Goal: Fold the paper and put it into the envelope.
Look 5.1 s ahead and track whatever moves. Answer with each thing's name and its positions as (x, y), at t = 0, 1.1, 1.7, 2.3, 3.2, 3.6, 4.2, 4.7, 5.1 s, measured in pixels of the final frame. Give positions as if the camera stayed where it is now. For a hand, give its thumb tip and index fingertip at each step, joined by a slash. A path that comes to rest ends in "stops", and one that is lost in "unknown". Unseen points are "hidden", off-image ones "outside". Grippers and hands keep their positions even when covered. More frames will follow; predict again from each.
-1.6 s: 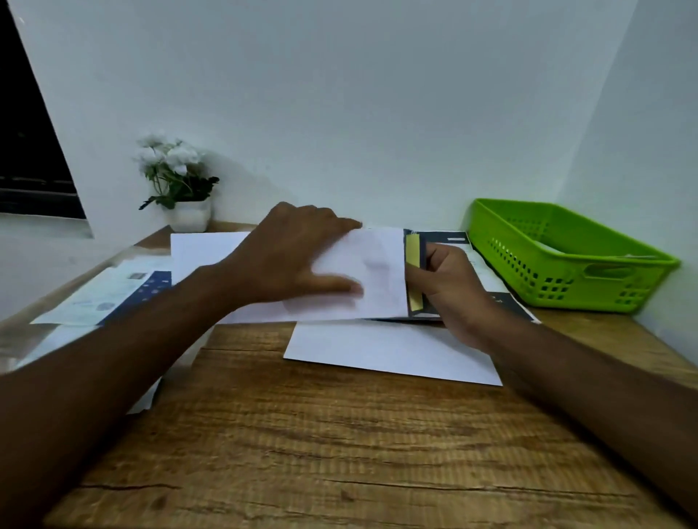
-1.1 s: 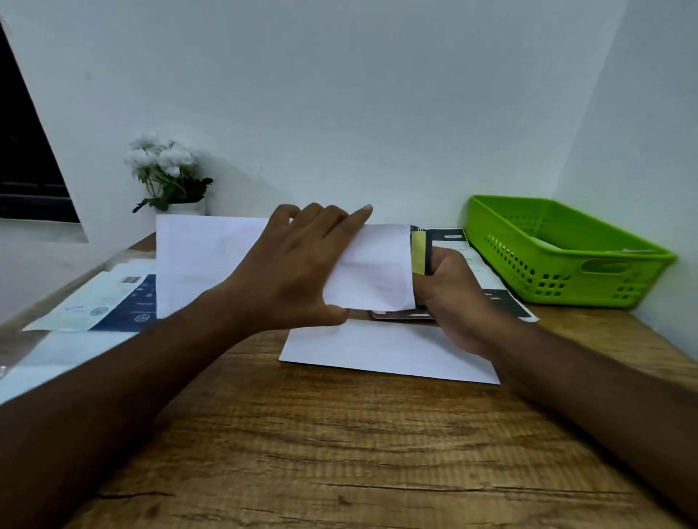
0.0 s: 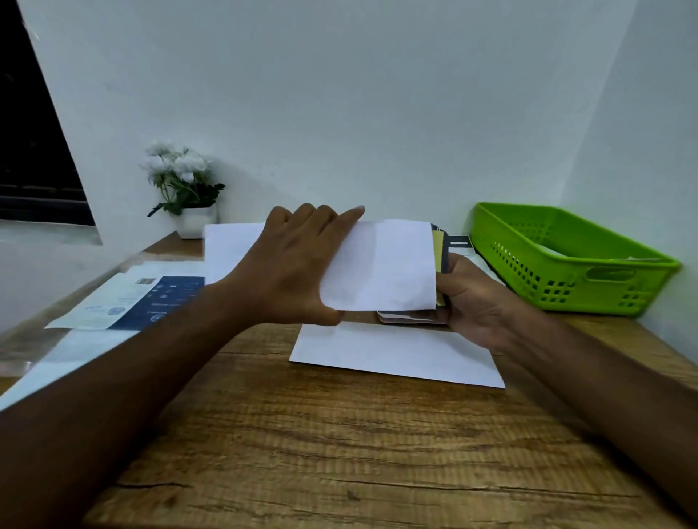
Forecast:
white envelope: (327, 267) (255, 249) (218, 244) (219, 243) (214, 255) (226, 272) (241, 285) (266, 293) (268, 296)
folded white paper: (395, 352) (397, 352) (418, 264) (425, 248) (414, 277) (418, 293) (418, 328) (424, 333) (407, 329)
left hand: (340, 312)/(351, 213) (311, 289)/(309, 203) (291, 295)/(285, 204) (293, 288)/(287, 201) (328, 231)/(284, 234) (313, 226)/(293, 247) (327, 239)/(321, 258) (356, 258)/(349, 272) (358, 254)/(354, 265)
right hand: (397, 285)/(388, 262) (435, 378)/(420, 327) (456, 270)/(451, 260) (455, 252)/(453, 229) (445, 280)/(424, 259) (450, 296)/(430, 286) (392, 305)/(385, 285) (381, 308)/(388, 274) (371, 300)/(390, 259)

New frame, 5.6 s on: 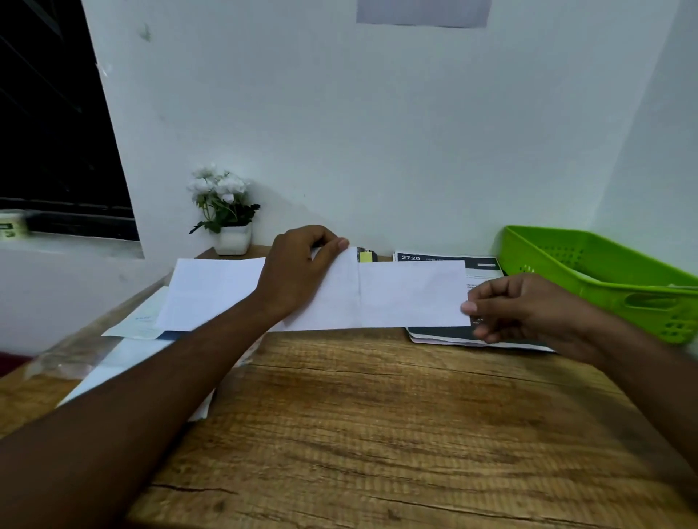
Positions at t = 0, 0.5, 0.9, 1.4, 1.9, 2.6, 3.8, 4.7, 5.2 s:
white envelope: (260, 292) (270, 294) (285, 296) (310, 294) (333, 283) (375, 353) (461, 318) (421, 373) (420, 373)
left hand: (342, 238)/(341, 251) (362, 242)/(357, 255) (374, 243)/(369, 257) (401, 247)/(395, 257) (398, 206)/(386, 218) (427, 243)/(427, 247) (365, 272)/(368, 252) (292, 322)/(341, 327) (358, 352)/(363, 326)
right hand: (467, 315)/(466, 312) (432, 317)/(437, 311) (412, 311)/(420, 310) (409, 306)/(405, 301) (420, 293)/(432, 266) (462, 266)/(451, 256) (465, 300)/(465, 285) (479, 426)/(471, 397) (474, 399)/(439, 348)

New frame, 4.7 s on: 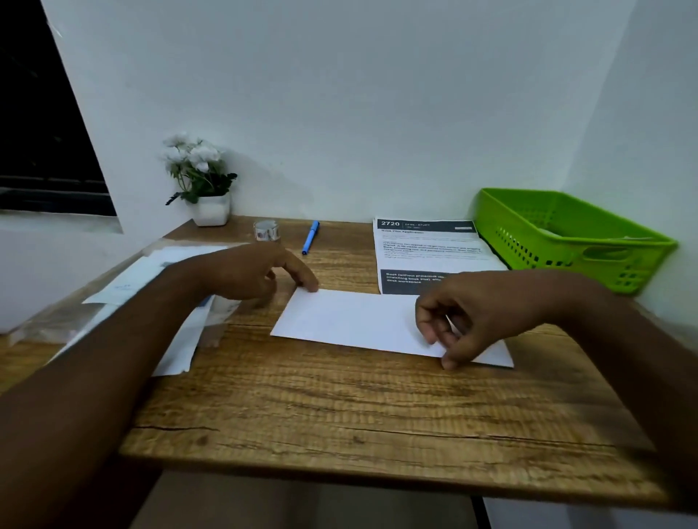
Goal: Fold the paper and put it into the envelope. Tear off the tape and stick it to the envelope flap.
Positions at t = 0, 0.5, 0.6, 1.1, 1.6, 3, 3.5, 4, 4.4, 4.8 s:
roll of printed tape: (266, 230) (266, 230) (266, 230) (266, 230) (266, 230) (310, 228) (336, 244) (332, 249) stops
left hand: (271, 286)/(317, 288) (332, 310)/(339, 287) (334, 312)/(342, 289) (353, 307)/(359, 291) (302, 257)/(304, 247) (311, 257)/(305, 209) (339, 250)/(337, 224) (343, 277)/(340, 230) (343, 278)/(344, 234) (342, 272)/(339, 242)
right hand: (441, 368)/(434, 343) (438, 345)/(408, 302) (437, 345)/(409, 303) (393, 320)/(388, 299) (324, 263)/(320, 264) (317, 231)/(315, 231) (346, 242)/(345, 227) (348, 257)/(350, 246) (355, 252)/(358, 255) (355, 261)/(357, 258)

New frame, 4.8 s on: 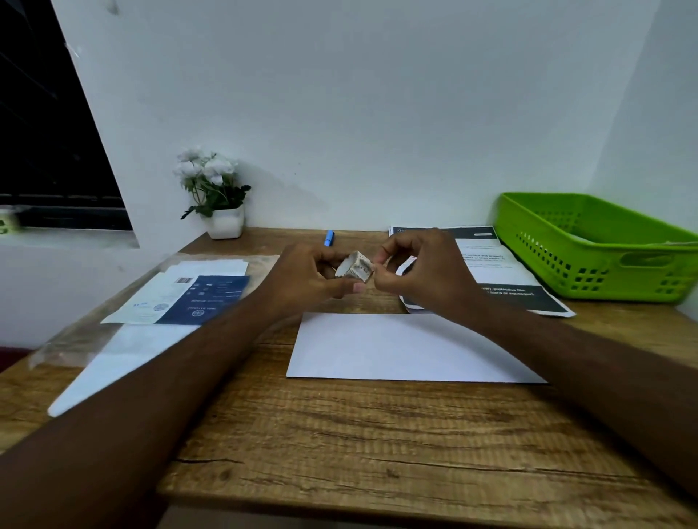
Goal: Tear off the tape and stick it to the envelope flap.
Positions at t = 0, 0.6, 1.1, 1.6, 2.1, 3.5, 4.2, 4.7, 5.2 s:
roll of printed tape: (354, 266) (349, 266) (348, 262) (326, 257) (284, 238) (277, 244) stops
small piece of printed tape: hidden hidden (372, 247) (369, 252) (368, 261) (382, 235) (405, 252) (434, 285) (433, 283)
left hand: (363, 286)/(358, 254) (357, 283)/(356, 258) (354, 281)/(351, 251) (340, 274)/(335, 245) (291, 254)/(282, 227) (382, 225)/(376, 243) (395, 249)/(396, 254) (426, 277)/(430, 278) (424, 278)/(430, 272)
right hand: (376, 274)/(378, 271) (366, 265)/(364, 252) (376, 244)/(374, 240) (383, 269)/(374, 250) (375, 270)/(368, 261) (385, 264)/(378, 231) (417, 232)/(410, 244) (443, 289)/(438, 279) (441, 277)/(437, 277)

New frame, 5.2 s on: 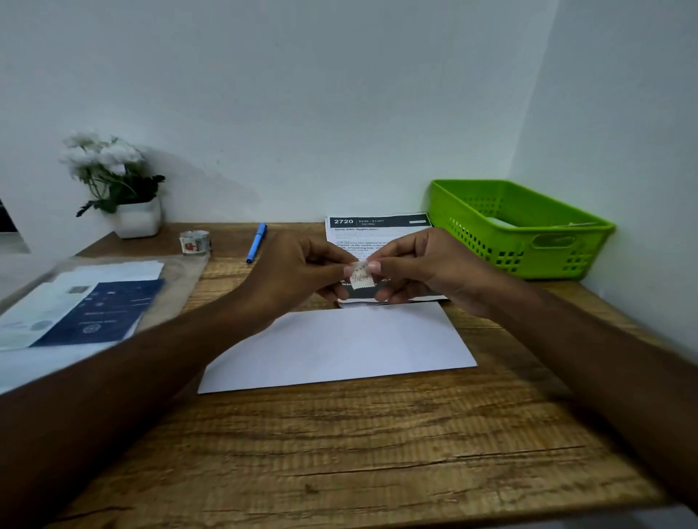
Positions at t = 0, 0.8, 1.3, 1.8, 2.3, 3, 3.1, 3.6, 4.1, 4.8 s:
white envelope: (338, 347) (346, 355) (328, 357) (329, 363) (327, 360) (324, 364) stops
small piece of printed tape: (361, 275) (431, 287) (431, 295) (423, 295) (422, 283) (416, 289) (416, 289) (418, 297) (414, 295) (417, 300)
left hand: (352, 271)/(358, 264) (405, 357)/(395, 289) (410, 334)/(394, 307) (404, 295)/(407, 288) (404, 279)/(406, 282) (399, 279)/(405, 281) (400, 280)/(406, 281) (417, 283)/(413, 285) (406, 280)/(406, 280) (407, 285)/(411, 285)
right hand: (368, 269)/(365, 269) (431, 278)/(432, 288) (429, 289)/(429, 301) (424, 286)/(427, 292) (427, 284)/(429, 283) (419, 289)/(422, 283) (419, 289)/(422, 283) (413, 292)/(416, 284) (412, 292)/(419, 282) (404, 293)/(434, 278)

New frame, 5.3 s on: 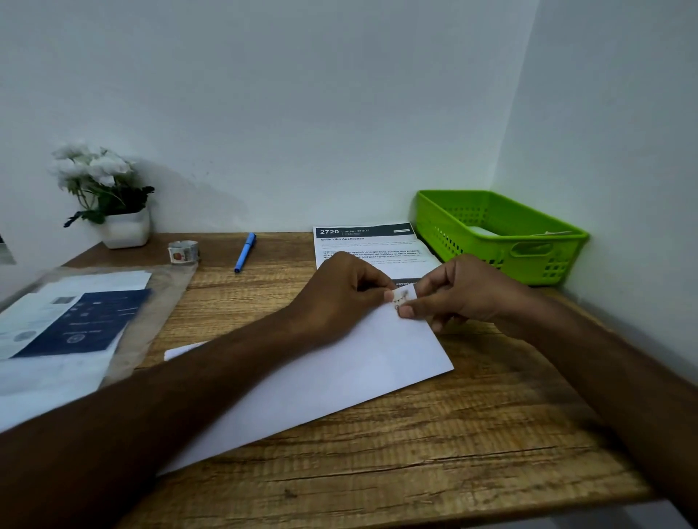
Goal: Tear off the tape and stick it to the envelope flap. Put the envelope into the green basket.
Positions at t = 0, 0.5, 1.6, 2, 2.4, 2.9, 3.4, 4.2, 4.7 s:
white envelope: (311, 371) (311, 366) (388, 304) (471, 220) (550, 183) (539, 204) (521, 221) (490, 221) (490, 221)
small piece of printed tape: (400, 298) (402, 301) (457, 251) (526, 235) (595, 218) (570, 218) hidden hidden hidden
left hand: (390, 290)/(397, 294) (379, 288)/(398, 285) (394, 234)/(385, 236) (445, 251)/(442, 270) (488, 222)/(479, 215) (483, 223)/(467, 213) (484, 220)/(467, 204) (426, 192)/(424, 194) (324, 264)/(309, 267)
right hand: (401, 315)/(408, 311) (407, 325)/(403, 307) (445, 251)/(440, 241) (539, 206)/(538, 196) (610, 195)/(581, 188) (578, 216)/(558, 216) (534, 225)/(534, 236) (485, 202)/(476, 201) (357, 312)/(349, 282)

